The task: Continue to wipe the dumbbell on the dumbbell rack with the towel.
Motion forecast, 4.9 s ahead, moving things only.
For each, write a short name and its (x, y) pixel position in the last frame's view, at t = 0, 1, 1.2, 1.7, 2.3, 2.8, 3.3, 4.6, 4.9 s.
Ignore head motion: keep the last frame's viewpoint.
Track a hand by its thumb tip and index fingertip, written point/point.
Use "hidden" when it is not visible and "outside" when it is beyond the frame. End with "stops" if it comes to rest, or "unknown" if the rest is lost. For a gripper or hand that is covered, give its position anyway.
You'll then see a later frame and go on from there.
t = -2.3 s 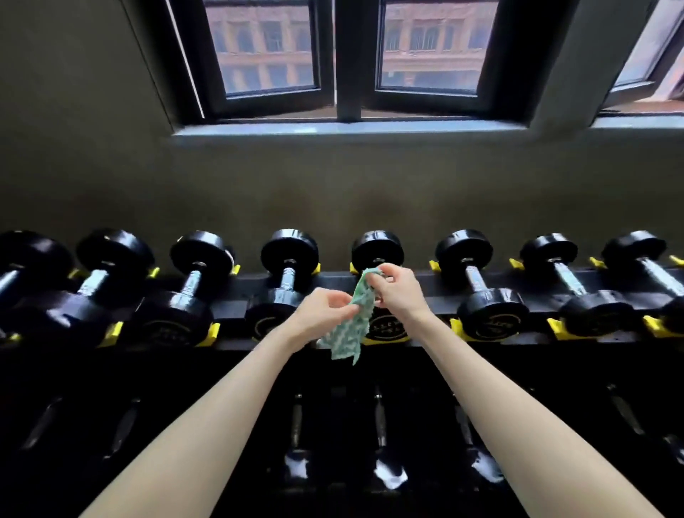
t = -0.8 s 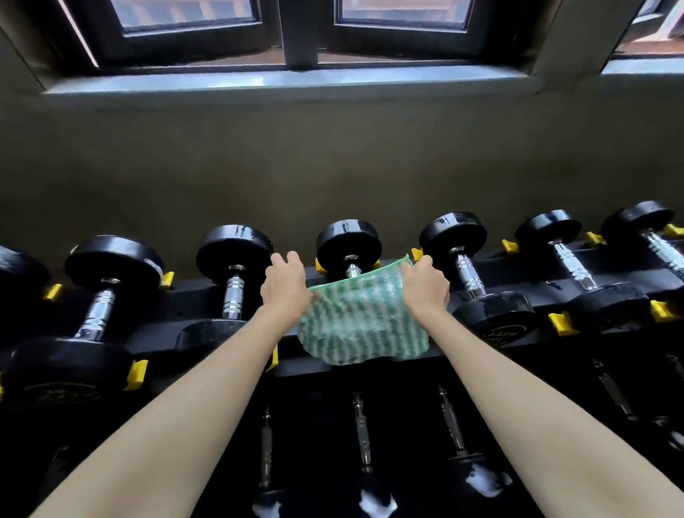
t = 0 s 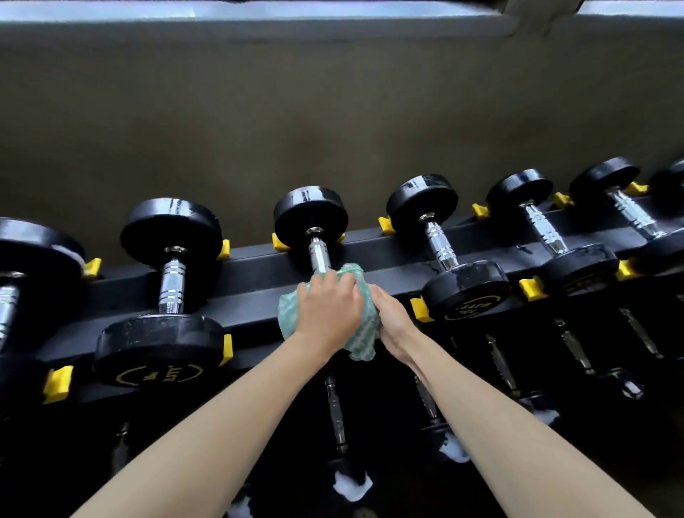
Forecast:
green and white striped towel: (340, 310) (338, 318) (343, 314) (310, 207) (308, 211) (314, 214) (313, 245) (312, 358) (252, 351)
left hand: (350, 293)/(341, 308) (305, 284)/(316, 305) (320, 278)/(318, 296) (276, 170)/(276, 175) (269, 212)/(278, 216) (328, 199)/(329, 213) (302, 221)/(294, 247) (306, 310)/(284, 339) (247, 322)/(222, 326)
right hand: (364, 286)/(349, 294) (334, 276)/(345, 294) (338, 274)/(355, 289) (333, 156)/(321, 162) (283, 186)/(287, 200) (344, 198)/(325, 206) (310, 236)/(308, 251) (326, 298)/(339, 324) (272, 296)/(258, 309)

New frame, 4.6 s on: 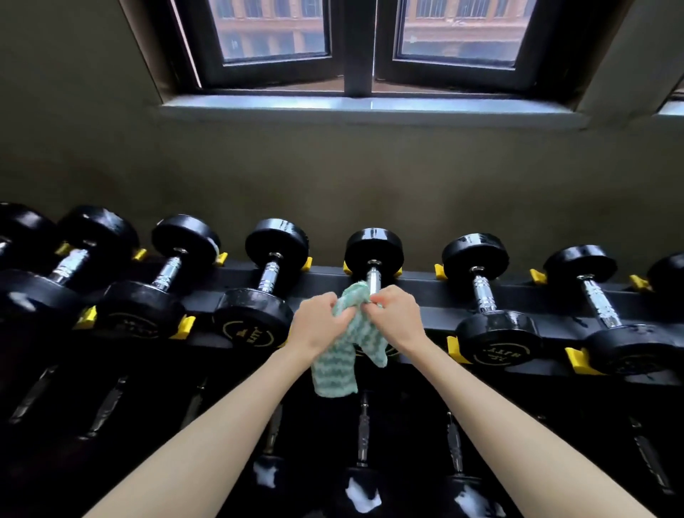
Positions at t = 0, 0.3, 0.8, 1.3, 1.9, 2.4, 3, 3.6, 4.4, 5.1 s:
green and white striped towel: (347, 340) (309, 324) (293, 323) (274, 328) (256, 306) (245, 312) (260, 319) (244, 307) (246, 280) (273, 280)
left hand: (350, 305)/(331, 317) (311, 302)/(296, 296) (243, 285)/(262, 277) (205, 307)/(215, 308) (193, 296)/(203, 296) (220, 304)/(235, 320) (296, 310)/(296, 309) (233, 287)/(239, 301) (241, 258)/(233, 255) (276, 261)/(266, 273)
right hand: (367, 302)/(372, 322) (331, 293)/(319, 300) (312, 298)/(296, 296) (286, 301)/(268, 304) (211, 306)/(218, 310) (264, 313)/(255, 293) (311, 324)/(287, 318) (253, 288)/(250, 304) (265, 265)/(278, 259) (277, 261)/(277, 274)

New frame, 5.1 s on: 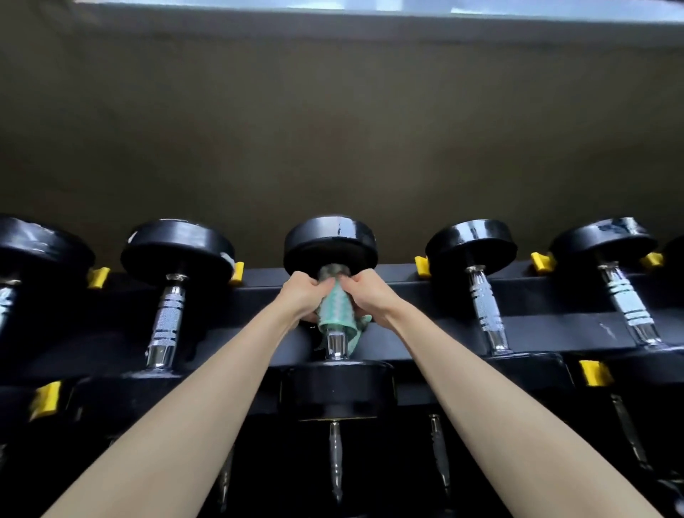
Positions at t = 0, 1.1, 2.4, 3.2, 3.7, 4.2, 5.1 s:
green and white striped towel: (338, 309) (331, 353) (383, 238) (326, 227) (303, 240) (338, 230) (220, 344)
left hand: (336, 279)/(327, 301) (319, 377)/(304, 398) (362, 250)/(369, 244) (308, 218)/(293, 216) (300, 229)/(306, 240) (354, 215)/(330, 205) (220, 287)/(206, 285)
right hand: (336, 277)/(341, 299) (353, 376)/(375, 398) (373, 244)/(362, 249) (347, 210)/(329, 209) (324, 215)/(326, 234) (370, 236)/(362, 231) (249, 317)/(246, 306)

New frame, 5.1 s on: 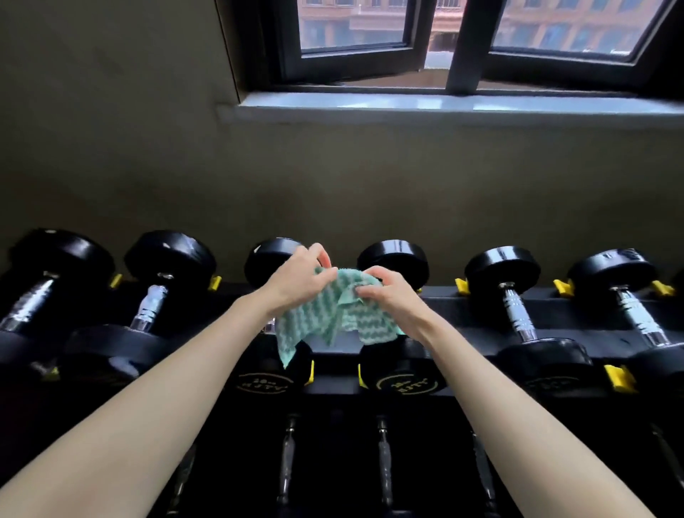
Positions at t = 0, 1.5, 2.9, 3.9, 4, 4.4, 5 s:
green and white striped towel: (335, 310) (264, 361) (264, 367) (278, 313) (274, 314) (267, 319) (257, 317)
left hand: (338, 271)/(328, 270) (272, 341)/(270, 358) (271, 335)/(263, 346) (280, 283)/(281, 299) (276, 288)/(265, 303) (263, 326)/(245, 326) (253, 341)/(258, 344)
right hand: (354, 292)/(353, 285) (285, 332)/(281, 342) (301, 336)/(291, 354) (284, 285)/(275, 298) (285, 289)/(287, 304) (276, 332)/(280, 332) (269, 339)/(276, 356)

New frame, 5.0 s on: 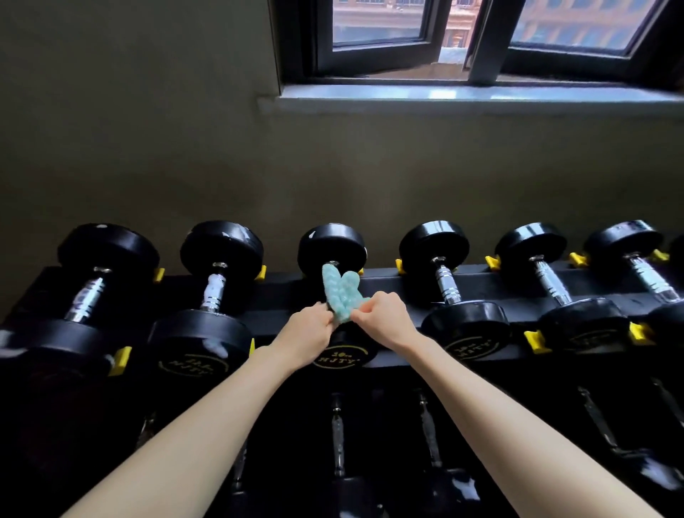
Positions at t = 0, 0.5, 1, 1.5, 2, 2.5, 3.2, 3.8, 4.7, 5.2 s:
green and white striped towel: (341, 293) (345, 341) (372, 280) (386, 253) (404, 273) (375, 272) (372, 257) (339, 224) (330, 229) (329, 252)
left hand: (338, 315)/(336, 320) (337, 292)/(321, 312) (380, 272)/(369, 261) (386, 230)/(376, 241) (433, 243)/(426, 251) (307, 228)/(307, 210) (292, 263)/(301, 245) (287, 267)/(299, 251) (290, 260)/(300, 247) (298, 230)/(302, 234)
right hand: (355, 312)/(373, 323) (362, 314)/(359, 318) (395, 289)/(389, 285) (425, 243)/(425, 238) (403, 263)/(395, 254) (382, 268)/(372, 264) (375, 243)/(373, 241) (331, 213)/(324, 227) (337, 210)/(322, 226) (355, 213)/(331, 218)

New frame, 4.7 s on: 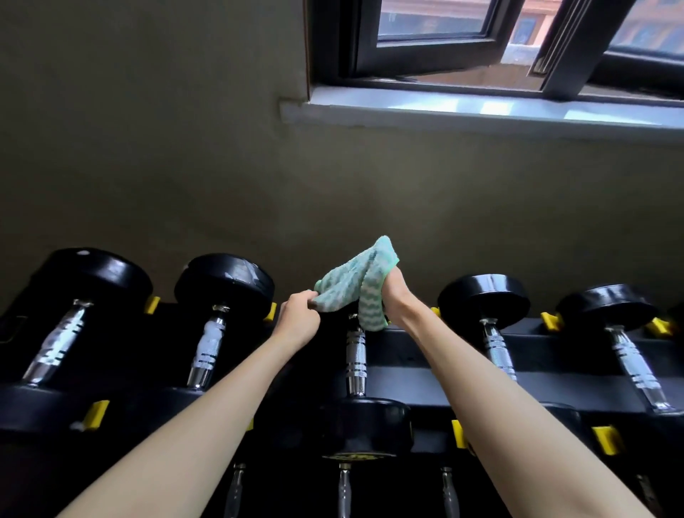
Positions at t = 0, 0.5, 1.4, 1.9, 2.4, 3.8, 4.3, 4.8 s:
green and white striped towel: (359, 280) (360, 334) (360, 345) (343, 320) (349, 303) (397, 282) (344, 320) (338, 387)
left hand: (306, 314)/(320, 294) (320, 295)/(325, 305) (327, 310)/(309, 322) (342, 295)/(323, 281) (361, 315)/(369, 295) (303, 290)/(320, 276) (286, 312)/(302, 304) (307, 396)/(335, 396)
right hand: (369, 256)/(349, 276) (399, 283)/(366, 290) (396, 340)/(398, 339) (358, 334)/(372, 339) (371, 345)/(370, 342) (400, 300)/(389, 287) (357, 333)/(351, 345) (358, 396)/(366, 391)

